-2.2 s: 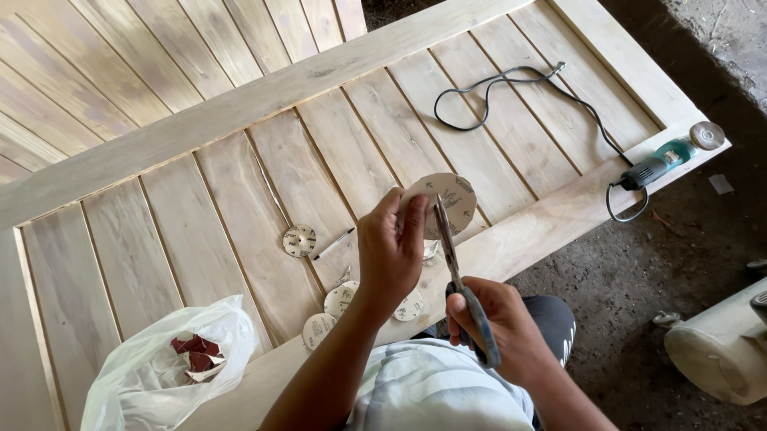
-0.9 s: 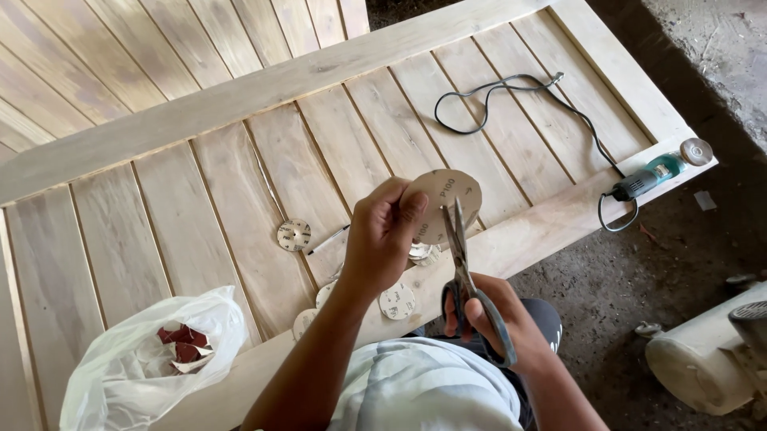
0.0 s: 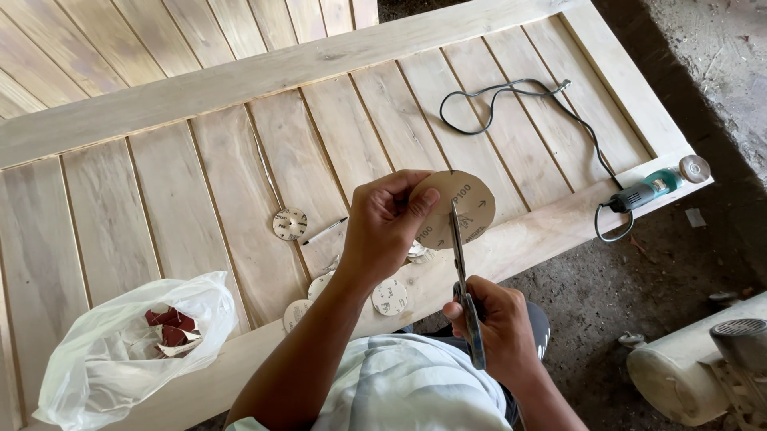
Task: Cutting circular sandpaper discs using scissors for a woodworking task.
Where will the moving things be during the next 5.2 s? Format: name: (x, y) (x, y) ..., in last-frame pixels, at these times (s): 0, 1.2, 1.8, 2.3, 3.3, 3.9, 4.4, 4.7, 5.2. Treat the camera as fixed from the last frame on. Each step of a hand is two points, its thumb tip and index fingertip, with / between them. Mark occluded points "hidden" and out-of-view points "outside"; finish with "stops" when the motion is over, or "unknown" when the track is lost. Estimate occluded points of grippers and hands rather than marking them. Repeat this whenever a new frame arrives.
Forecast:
metal scissors with dark handles: (463, 284) (492, 281) (462, 277) (456, 277) (449, 282) (450, 281) (449, 278) (465, 277) (465, 280)
round tan sandpaper disc: (452, 210) (451, 193) (454, 197) (456, 200) (452, 208) (448, 209) (448, 208) (461, 208) (455, 212)
left hand: (437, 191)/(444, 181) (437, 190)/(437, 194) (435, 177)/(430, 205) (439, 180)/(442, 207) (436, 189)/(437, 211) (430, 188)/(420, 227) (429, 187)/(423, 224) (432, 198)/(445, 209) (434, 200)/(436, 221)
right hand: (441, 301)/(461, 318) (524, 301)/(478, 321) (455, 290)/(453, 324) (440, 287)/(452, 312) (431, 299)/(455, 308) (434, 299)/(445, 313) (429, 295)/(452, 311) (475, 311)/(451, 310) (448, 304)/(465, 312)

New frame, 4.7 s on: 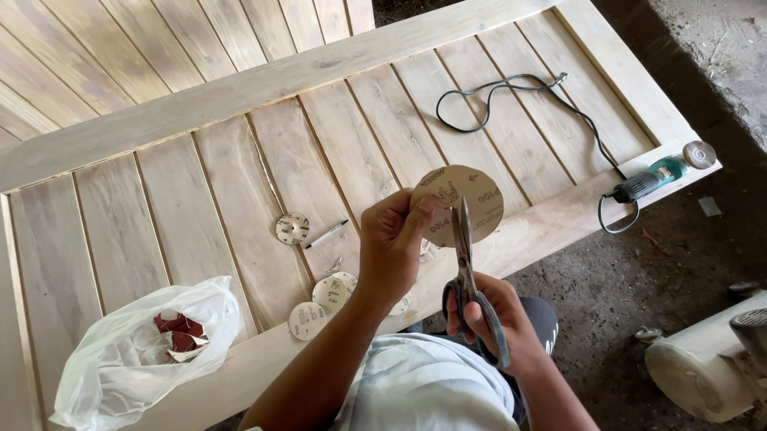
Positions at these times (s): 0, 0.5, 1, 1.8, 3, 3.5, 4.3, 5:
metal scissors with dark handles: (465, 274) (466, 278) (467, 284) (463, 284) (466, 289) (469, 279) (450, 278) (449, 278)
round tan sandpaper disc: (457, 206) (452, 209) (450, 206) (440, 200) (439, 196) (444, 197) stops
left hand: (427, 197)/(441, 208) (428, 199)/(432, 220) (432, 200)/(439, 213) (426, 196)/(421, 205) (424, 200)/(421, 217) (438, 206)/(433, 193) (425, 192)/(425, 206) (425, 198)/(421, 213)
right hand: (475, 308)/(452, 308) (449, 302)/(467, 310) (460, 315)/(465, 321) (453, 308)/(460, 322) (462, 319)/(469, 326) (490, 306)/(464, 330) (440, 301)/(434, 308) (430, 301)/(439, 309)

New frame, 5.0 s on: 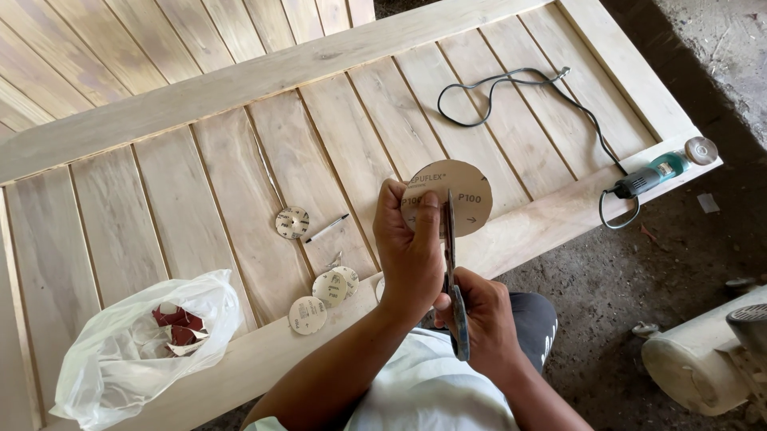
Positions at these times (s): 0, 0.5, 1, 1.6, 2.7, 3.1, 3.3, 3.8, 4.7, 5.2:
metal scissors with dark handles: (452, 274) (439, 275) (454, 273) (458, 281) (461, 284) (466, 306) (491, 294) (520, 307) (499, 297) (490, 293)
round tan sandpaper disc: (447, 199) (426, 175) (424, 183) (438, 203) (445, 210) (390, 175) (386, 174) (424, 232) stops
left hand: (428, 194)/(424, 208) (408, 178)/(404, 191) (416, 183)/(420, 178) (418, 183)/(425, 201) (417, 188)/(414, 214) (362, 164)/(376, 179) (379, 172)/(377, 165) (403, 260)/(386, 251) (312, 302)/(297, 300) (376, 291)/(360, 273)
right hand: (433, 297)/(441, 305) (432, 314)/(434, 314) (463, 300)/(444, 314) (451, 306)/(458, 323) (448, 311)/(461, 321) (470, 335)/(466, 344) (492, 318)/(485, 327) (521, 322)/(510, 334) (403, 255)/(403, 276) (488, 306)/(510, 322)

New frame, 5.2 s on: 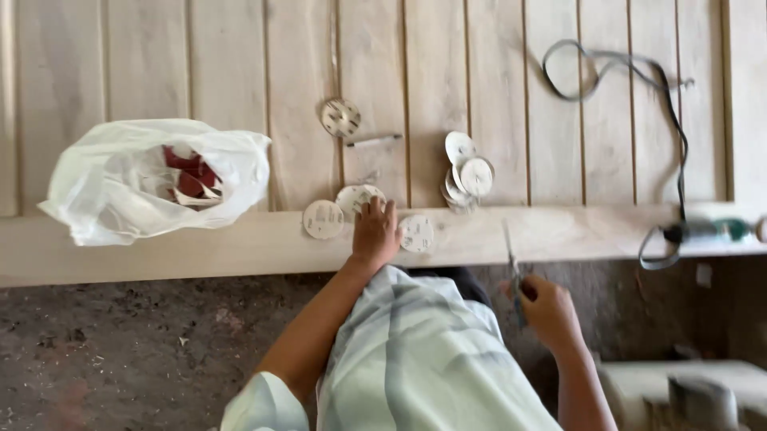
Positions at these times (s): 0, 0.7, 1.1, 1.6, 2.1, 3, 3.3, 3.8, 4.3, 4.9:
metal scissors with dark handles: (515, 273) (467, 271) (484, 269) (473, 262) (481, 255) (505, 247) (497, 254) (493, 258) (487, 259) (470, 263)
round tan sandpaper disc: (415, 233) (446, 238) (460, 213) (444, 194) (454, 189) (474, 189) (462, 201) (457, 209) (453, 207) (438, 205)
left hand: (400, 227)/(391, 203) (440, 241)/(437, 225) (454, 219)/(457, 208) (442, 205)/(442, 201) (439, 190)/(451, 178) (458, 192)/(470, 181) (451, 206)/(459, 194) (447, 209)/(453, 203) (443, 209)/(447, 203) (433, 216)/(443, 205)
right hand: (509, 284)/(522, 306) (475, 290)/(483, 294) (492, 291)/(500, 294) (485, 282)/(490, 283) (487, 284)/(483, 278) (535, 256)/(504, 270) (545, 244)/(521, 262) (500, 277)/(500, 279) (493, 275)/(492, 278) (460, 281)/(460, 291)

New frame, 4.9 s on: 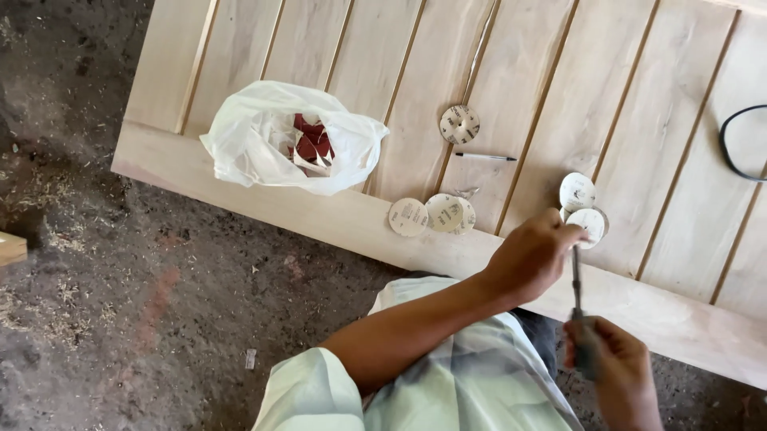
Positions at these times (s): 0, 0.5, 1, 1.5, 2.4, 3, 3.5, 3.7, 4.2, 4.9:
metal scissors with dark handles: (578, 309) (566, 310) (607, 317) (590, 316) (578, 322) (599, 326) (579, 314) (576, 311) (612, 311) (590, 330)
round tan sandpaper disc: (580, 236) (563, 239) (563, 220) (595, 244) (591, 231) (615, 231) (625, 240) (623, 239) (642, 247) (609, 253)
left hand: (567, 245)/(585, 239) (553, 242)/(558, 236) (559, 212)/(564, 198) (593, 235)/(587, 227) (589, 204)/(572, 210) (610, 220)/(603, 231) (622, 224)/(598, 243) (622, 220)/(594, 242) (609, 235)/(601, 244) (615, 221)/(588, 234)
right hand: (557, 321)/(550, 329) (605, 329)/(569, 339) (623, 363)/(567, 347) (606, 352)/(553, 338) (566, 346)/(560, 345) (617, 352)/(569, 360) (558, 320)/(552, 349) (554, 318)/(549, 342) (618, 351)/(568, 337) (572, 344)/(580, 367)

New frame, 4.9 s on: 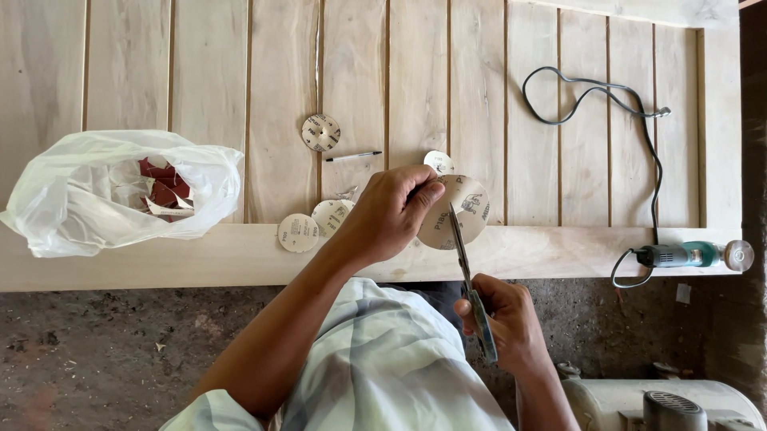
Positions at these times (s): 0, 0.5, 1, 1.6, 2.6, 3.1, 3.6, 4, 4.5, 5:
metal scissors with dark handles: (467, 281) (474, 291) (471, 269) (454, 263) (468, 268) (471, 273) (475, 274) (477, 282) (479, 287) (475, 288)
round tan sandpaper disc: (451, 212) (425, 156) (453, 193) (457, 192) (463, 200) (469, 202) (461, 205) (456, 216) (469, 224) (468, 223)
left hand: (444, 185)/(432, 203) (417, 175)/(417, 167) (443, 183)/(443, 176) (445, 173)/(435, 200) (447, 180)/(439, 208) (453, 185)/(447, 207) (443, 181)/(427, 193) (452, 185)/(431, 202) (458, 193)/(452, 212) (457, 192)/(452, 217)
right hand: (457, 299)/(473, 316) (477, 326)/(469, 333) (482, 295)/(455, 310) (441, 277)/(443, 305) (456, 291)/(464, 299) (459, 299)/(466, 307) (470, 307)/(470, 309) (456, 306)/(481, 311) (479, 325)/(474, 322) (474, 328)/(470, 322)

